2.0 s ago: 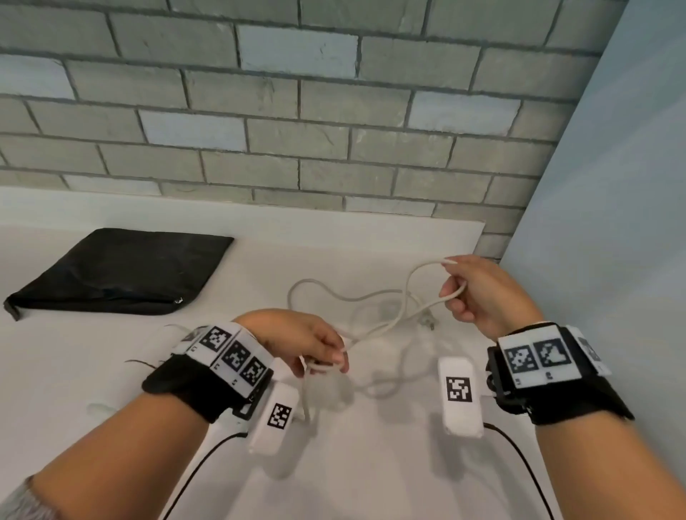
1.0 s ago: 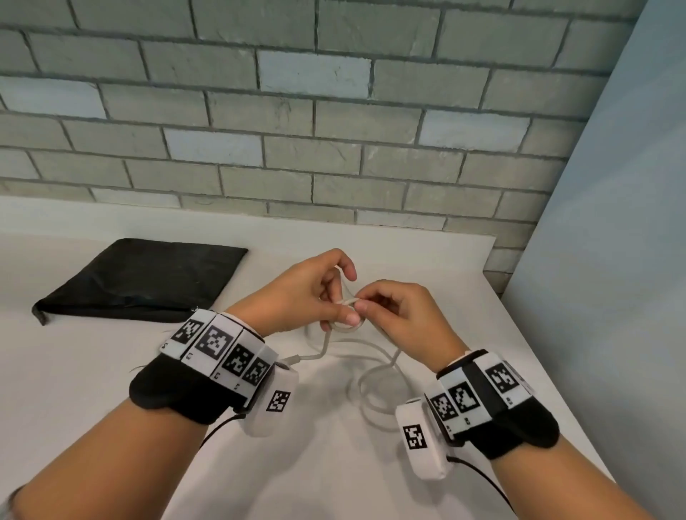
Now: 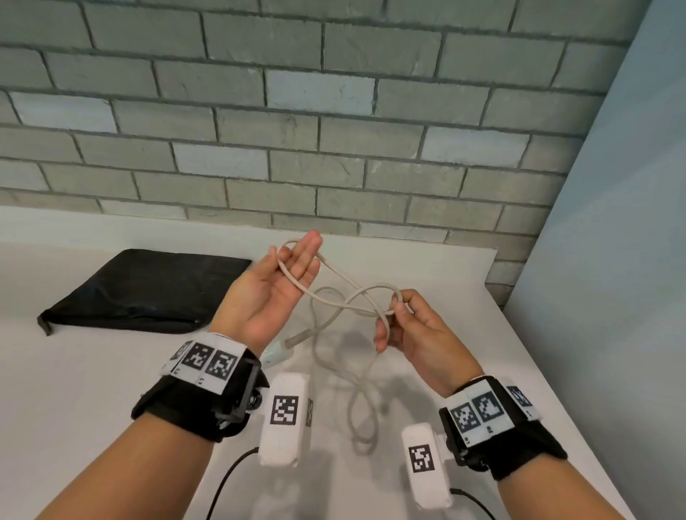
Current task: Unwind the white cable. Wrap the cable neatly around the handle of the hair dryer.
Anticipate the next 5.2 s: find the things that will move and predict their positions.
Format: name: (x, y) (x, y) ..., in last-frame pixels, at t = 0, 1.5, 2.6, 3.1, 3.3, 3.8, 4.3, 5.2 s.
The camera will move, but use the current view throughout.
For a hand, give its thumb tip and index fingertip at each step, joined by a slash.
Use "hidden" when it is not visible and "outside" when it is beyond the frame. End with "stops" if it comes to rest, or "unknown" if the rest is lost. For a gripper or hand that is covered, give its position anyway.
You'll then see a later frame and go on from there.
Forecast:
white power cable: (345, 306) (374, 338) (372, 348) (357, 283) (320, 231) (337, 236) (390, 317) (389, 340)
white hair dryer: (270, 356) (270, 356) (270, 356) (270, 356) (270, 356) (270, 356) (270, 356) (273, 375)
left hand: (281, 241)/(284, 256) (377, 311)/(391, 324) (371, 296)/(372, 295) (351, 240)/(356, 249) (292, 160)/(298, 168) (327, 165)/(330, 171) (408, 289)/(388, 262) (354, 363)/(358, 354)
right hand: (394, 304)/(391, 312) (399, 287)/(399, 295) (365, 344)/(367, 347) (391, 324)/(412, 343) (398, 333)/(407, 355) (407, 322)/(411, 346) (427, 292)/(405, 297) (409, 261)/(389, 264)

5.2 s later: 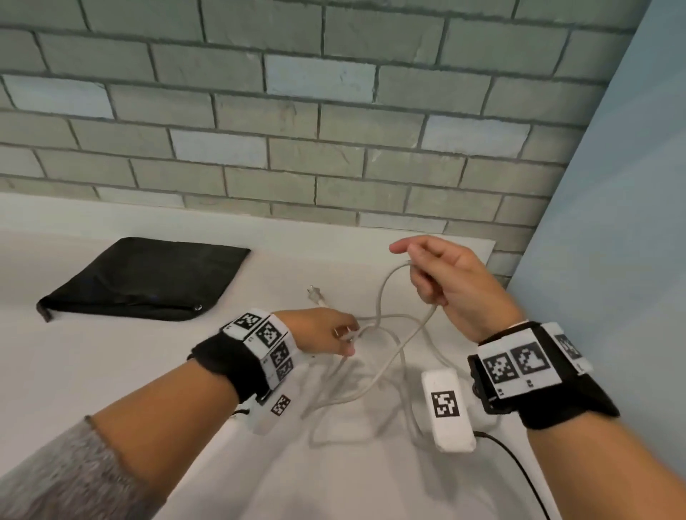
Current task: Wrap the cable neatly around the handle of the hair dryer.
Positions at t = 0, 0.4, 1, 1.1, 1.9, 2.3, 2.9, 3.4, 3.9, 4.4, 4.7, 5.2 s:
white power cable: (388, 327) (373, 328) (325, 333) (327, 335) (337, 318) (344, 279) (277, 253) (263, 283) (288, 241) (304, 254) (278, 291) (272, 276)
white hair dryer: (263, 372) (275, 368) (252, 352) (245, 352) (213, 351) (198, 340) (174, 349) (181, 340) (177, 338) (171, 348) (189, 314) (187, 338)
left hand: (353, 349)/(357, 341) (343, 255)/(336, 273) (275, 215)/(263, 243) (257, 212)/(249, 240) (232, 205)/(245, 225) (243, 210)/(243, 222) (248, 207)/(284, 219) (220, 193)/(260, 182) (265, 212)/(293, 242) (226, 194)/(231, 220) (203, 185)/(210, 204) (214, 193)/(250, 180)
right hand: (409, 248)/(388, 251) (378, 296)/(377, 250) (335, 344)/(343, 362) (360, 319)/(370, 331) (375, 309)/(378, 331) (365, 305)/(367, 276) (283, 259)/(270, 243) (284, 308)/(263, 302) (303, 236)/(311, 241) (321, 278)/(331, 277) (314, 342)/(319, 352) (302, 322)/(293, 310)

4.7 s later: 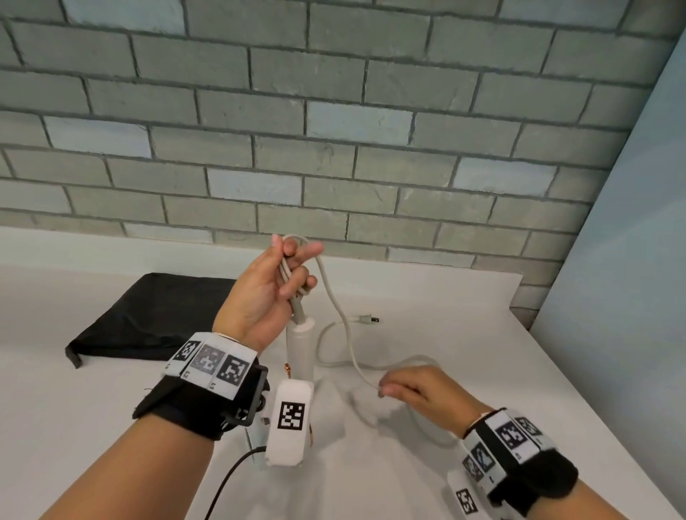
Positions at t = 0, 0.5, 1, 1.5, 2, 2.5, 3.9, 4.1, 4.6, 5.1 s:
white power cable: (348, 338) (338, 321) (342, 330) (361, 280) (319, 307) (363, 268) (367, 294) (362, 287) (362, 293) (367, 285)
white hair dryer: (300, 375) (313, 405) (296, 405) (324, 405) (318, 424) (327, 414) (338, 441) (332, 438) (340, 434) (341, 425)
left hand: (280, 232)/(293, 252) (297, 241)/(328, 227) (328, 247)/(342, 260) (364, 265)/(379, 304) (327, 251)/(338, 249) (367, 275)/(386, 304) (359, 264)/(345, 295) (355, 262)/(368, 287) (353, 260)/(349, 286) (361, 257)/(377, 274)
right hand: (379, 389)/(380, 399) (361, 367)/(347, 353) (379, 341)/(377, 350) (375, 240)/(366, 245) (341, 357)/(336, 358) (410, 225)/(400, 232) (371, 263)/(334, 270) (370, 272)/(356, 273) (383, 276)/(369, 267) (375, 278)/(358, 288)

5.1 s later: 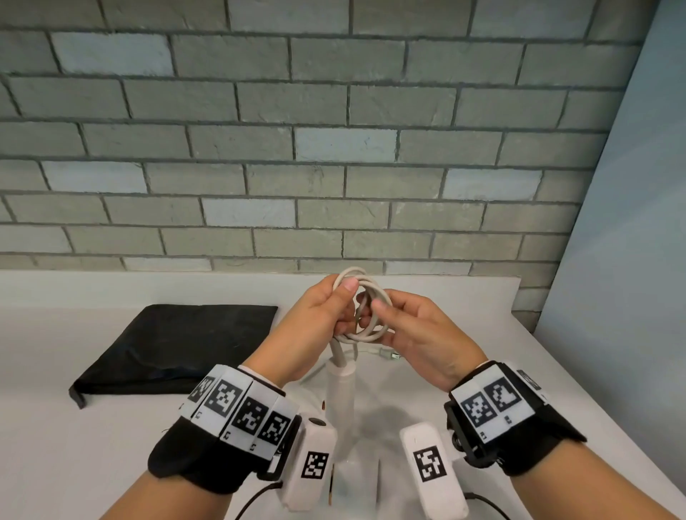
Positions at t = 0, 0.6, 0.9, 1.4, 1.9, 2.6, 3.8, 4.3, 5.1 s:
white power cable: (362, 306) (371, 302) (364, 300) (364, 299) (369, 303) (371, 309) (365, 298) (380, 298) (366, 286)
white hair dryer: (346, 450) (348, 441) (351, 433) (359, 436) (369, 444) (366, 441) (363, 442) (372, 432) (367, 418)
left hand: (355, 278)/(372, 294) (356, 273)/(363, 288) (348, 269)/(353, 286) (347, 273)/(347, 285) (359, 274)/(354, 283) (358, 278)/(363, 301) (353, 279)/(358, 286) (352, 268)/(359, 278) (347, 262)/(358, 268)
right hand: (370, 298)/(355, 308) (406, 309)/(397, 315) (434, 309)/(426, 320) (496, 325)/(512, 349) (508, 323)/(503, 332) (402, 301)/(394, 299) (362, 318)/(365, 293) (431, 333)/(442, 331) (484, 346)/(476, 360)

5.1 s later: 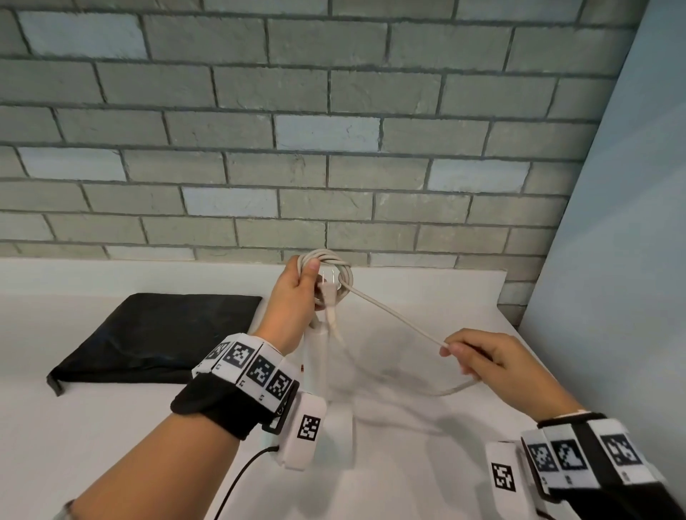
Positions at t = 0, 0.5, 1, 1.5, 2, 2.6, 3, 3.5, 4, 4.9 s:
white power cable: (332, 281) (340, 281) (328, 283) (359, 308) (352, 310) (357, 320) (360, 312) (360, 309) (353, 300) (341, 296)
white hair dryer: (328, 413) (336, 416) (327, 415) (331, 419) (326, 425) (334, 426) (334, 426) (328, 428) (322, 423) (312, 418)
left hand: (314, 256)/(326, 262) (323, 253)/(336, 264) (310, 256)/(320, 272) (348, 269)/(356, 295) (347, 274)/(354, 287) (356, 268)/(364, 300) (351, 264)/(353, 291) (358, 270)/(350, 291) (348, 266)/(338, 282) (345, 268)/(335, 276)
right hand: (448, 343)/(439, 357) (391, 360)/(372, 339) (350, 344)/(335, 357) (350, 320)/(352, 328) (351, 313)/(336, 305) (365, 305)/(363, 304) (354, 320)/(371, 331) (414, 295)/(406, 285) (394, 273)/(420, 296) (432, 192)/(415, 207)

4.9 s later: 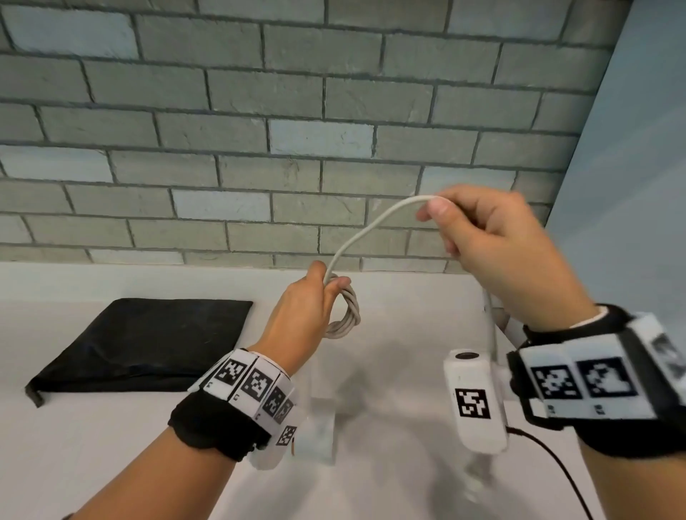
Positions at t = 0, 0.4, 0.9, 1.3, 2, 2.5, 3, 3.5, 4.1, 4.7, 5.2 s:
white power cable: (343, 300) (344, 312) (344, 322) (341, 319) (345, 306) (347, 309) (342, 303) (339, 301) (338, 306) (339, 301) (352, 302)
white hair dryer: (313, 423) (309, 426) (309, 422) (311, 423) (316, 424) (315, 426) (314, 423) (317, 417) (318, 422) (328, 430) (330, 429)
left hand: (346, 272)/(334, 280) (349, 281)/(331, 294) (346, 286)/(344, 308) (341, 279)/(333, 295) (342, 275)/(332, 289) (337, 271)/(327, 284) (330, 267)/(321, 279) (325, 263)/(322, 284) (319, 268)/(322, 297) (316, 269)/(324, 288) (336, 278)/(334, 290)
right hand: (435, 200)/(418, 214) (376, 274)/(367, 280) (357, 307)/(352, 306) (349, 302)/(337, 290) (339, 314)/(336, 285) (363, 320)/(366, 311) (393, 316)/(378, 326) (416, 309)/(411, 331) (382, 316)/(365, 315) (351, 304)/(341, 285) (339, 312)/(346, 278)

